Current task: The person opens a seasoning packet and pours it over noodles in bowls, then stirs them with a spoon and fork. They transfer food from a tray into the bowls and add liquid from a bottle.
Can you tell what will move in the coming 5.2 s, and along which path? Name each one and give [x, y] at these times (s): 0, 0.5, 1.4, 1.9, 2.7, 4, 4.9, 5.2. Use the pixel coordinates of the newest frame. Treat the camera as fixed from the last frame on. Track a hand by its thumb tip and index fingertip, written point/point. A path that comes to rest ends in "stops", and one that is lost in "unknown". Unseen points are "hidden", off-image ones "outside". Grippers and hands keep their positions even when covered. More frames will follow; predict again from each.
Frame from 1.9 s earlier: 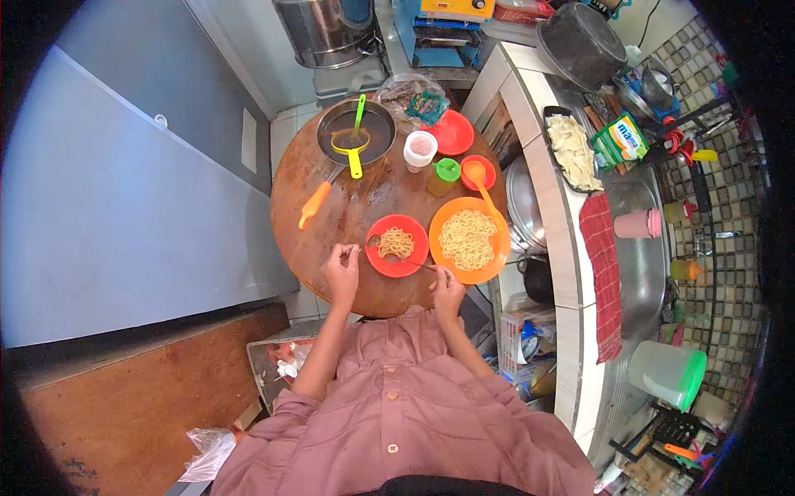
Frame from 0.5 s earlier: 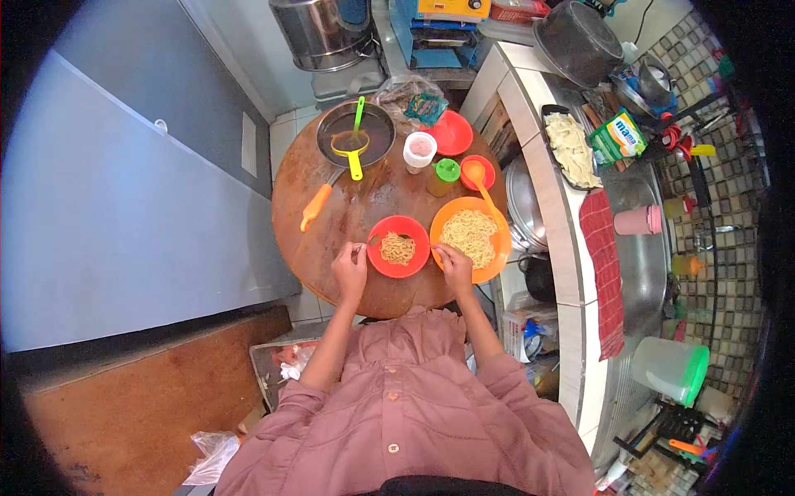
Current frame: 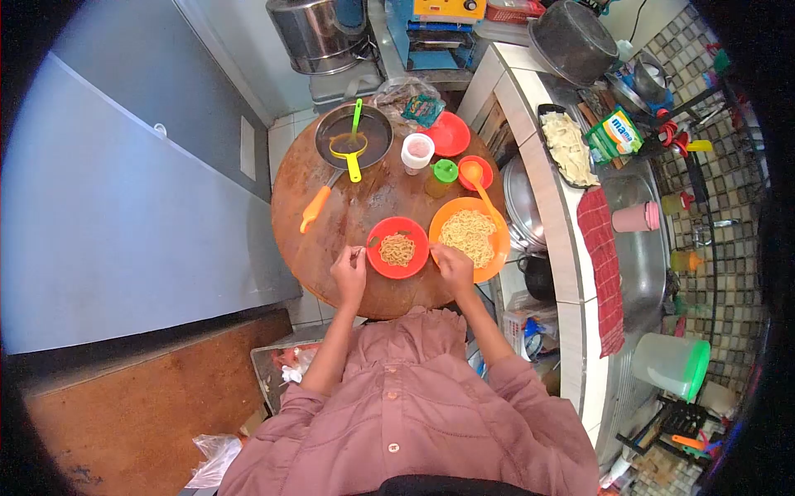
left hand: [362, 250]/[359, 252] [371, 256]/[367, 258] [377, 250]/[373, 252] [366, 251]/[364, 254] [352, 257]/[352, 264] [349, 257]/[349, 266] [350, 261]/[347, 266] [353, 263]/[349, 267]
right hand: [434, 256]/[428, 253] [460, 254]/[452, 254] [461, 241]/[454, 239] [445, 239]/[440, 236] [456, 259]/[451, 254] [456, 255]/[450, 253] [450, 252]/[449, 244] [452, 254]/[455, 244]

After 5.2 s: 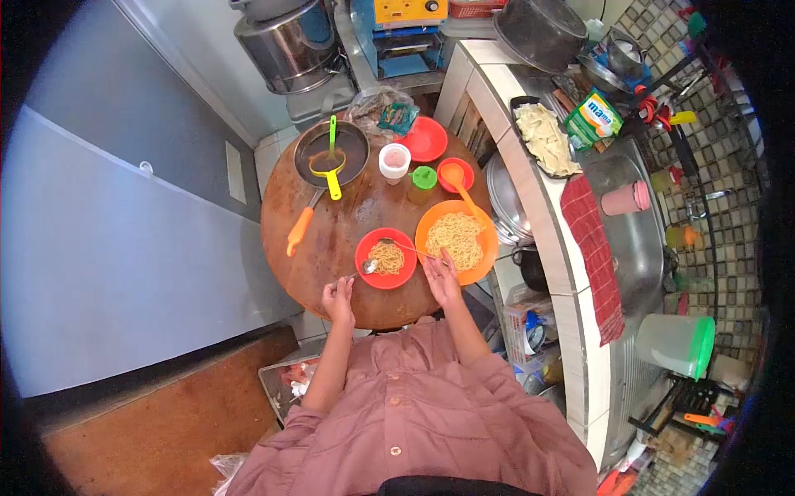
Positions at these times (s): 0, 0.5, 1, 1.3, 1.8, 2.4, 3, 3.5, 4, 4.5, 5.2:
orange plastic ladle: [466, 196] [466, 196] [470, 188] [472, 181] [474, 183] [465, 212] [412, 253] [414, 252] [432, 235] [476, 190] [464, 193]
right hand: [438, 260]/[441, 249] [466, 249]/[474, 245] [479, 202]/[481, 195] [481, 196]/[480, 184] [487, 195]/[487, 186] [492, 228]/[489, 220] [434, 269]/[428, 258] [440, 271]/[434, 259] [464, 244]/[457, 238] [498, 200]/[495, 195] [432, 254]/[434, 249]

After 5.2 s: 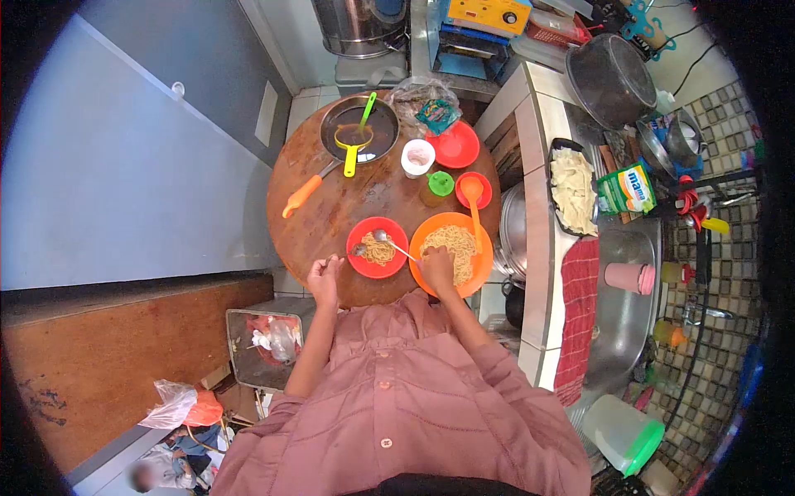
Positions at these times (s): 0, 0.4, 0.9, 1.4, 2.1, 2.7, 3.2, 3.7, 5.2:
left hand: [333, 258]/[331, 264] [328, 259]/[328, 265] [333, 259]/[333, 266] [344, 261]/[344, 266] [342, 255]/[341, 259] [346, 260]/[343, 262] [345, 252]/[342, 251] [340, 258]/[338, 260] [351, 251]/[345, 251]

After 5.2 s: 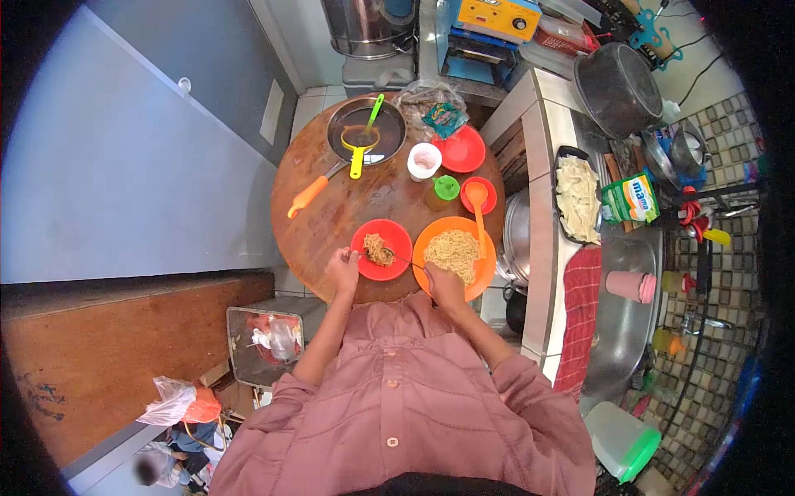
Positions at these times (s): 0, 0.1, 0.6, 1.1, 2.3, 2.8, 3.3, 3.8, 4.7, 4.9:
long-handled metal spoon: [407, 263] [404, 264] [403, 247] [417, 252] [408, 249] [407, 266] [408, 243] [409, 266] stops
right hand: [427, 272]/[429, 271] [429, 275]/[431, 274] [424, 256]/[424, 255] [442, 269]/[438, 263] [429, 257]/[427, 261] [425, 270]/[426, 270] [429, 257]/[429, 254] [431, 279]/[433, 279] [425, 275]/[429, 275] [425, 273]/[429, 274]

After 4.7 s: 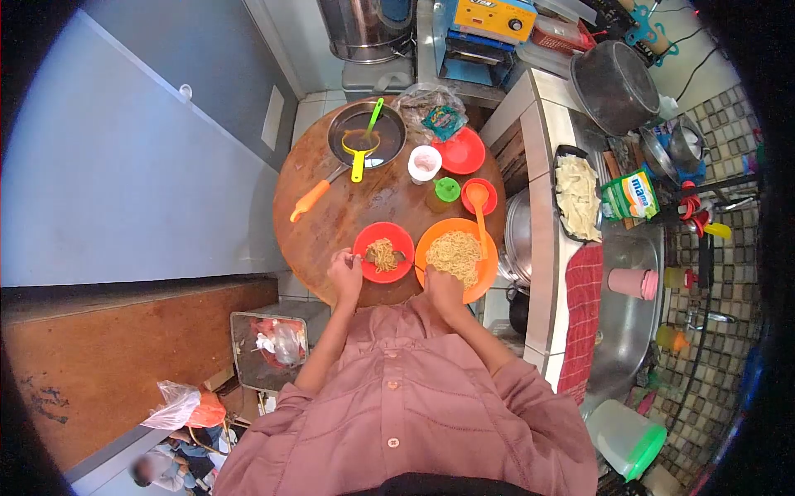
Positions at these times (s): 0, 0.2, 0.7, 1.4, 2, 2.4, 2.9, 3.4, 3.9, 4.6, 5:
long-handled metal spoon: [414, 265] [411, 264] [406, 254] [410, 240] [410, 244] [411, 244] [418, 253] [418, 261] [415, 263] [414, 259] [408, 245]
right hand: [427, 276]/[432, 276] [428, 275]/[431, 275] [427, 262]/[428, 262] [428, 248]/[431, 248] [428, 248]/[429, 246] [429, 249]/[429, 247] [435, 258]/[433, 254] [433, 263]/[435, 260] [434, 263]/[434, 262] [433, 258]/[434, 259] [425, 251]/[427, 248]

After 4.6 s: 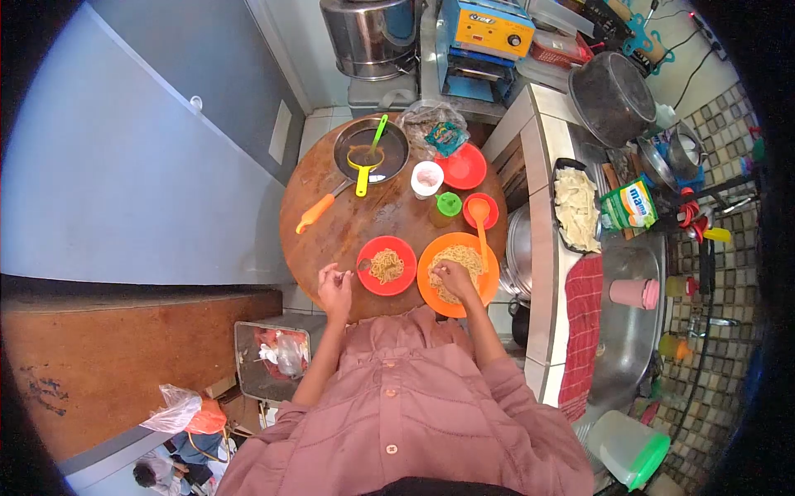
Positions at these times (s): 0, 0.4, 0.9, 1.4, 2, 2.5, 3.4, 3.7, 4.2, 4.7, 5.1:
short metal spoon: [355, 269] [364, 272] [378, 280] [369, 275] [352, 281] [378, 260] [588, 182] [608, 180] [616, 188] stops
long-handled metal spoon: [416, 272] [410, 258] [414, 260] [419, 262] [416, 262] [474, 265] [631, 241] [618, 231] [615, 228] stops
left hand: [349, 273]/[344, 276] [346, 272]/[344, 275] [359, 277]/[355, 281] [352, 276]/[346, 282] [334, 284]/[327, 291] [354, 260]/[350, 266] [575, 176]/[571, 180] [599, 175]/[592, 180] [613, 189]/[609, 185] stops
right hand: [435, 271]/[436, 271] [427, 264]/[428, 262] [437, 275]/[439, 260] [452, 293]/[456, 273] [434, 278]/[431, 267] [490, 294]/[488, 283] [649, 257]/[639, 256] [628, 253]/[624, 250] [619, 247]/[617, 245] [619, 233]/[617, 232] [616, 236]/[616, 236]

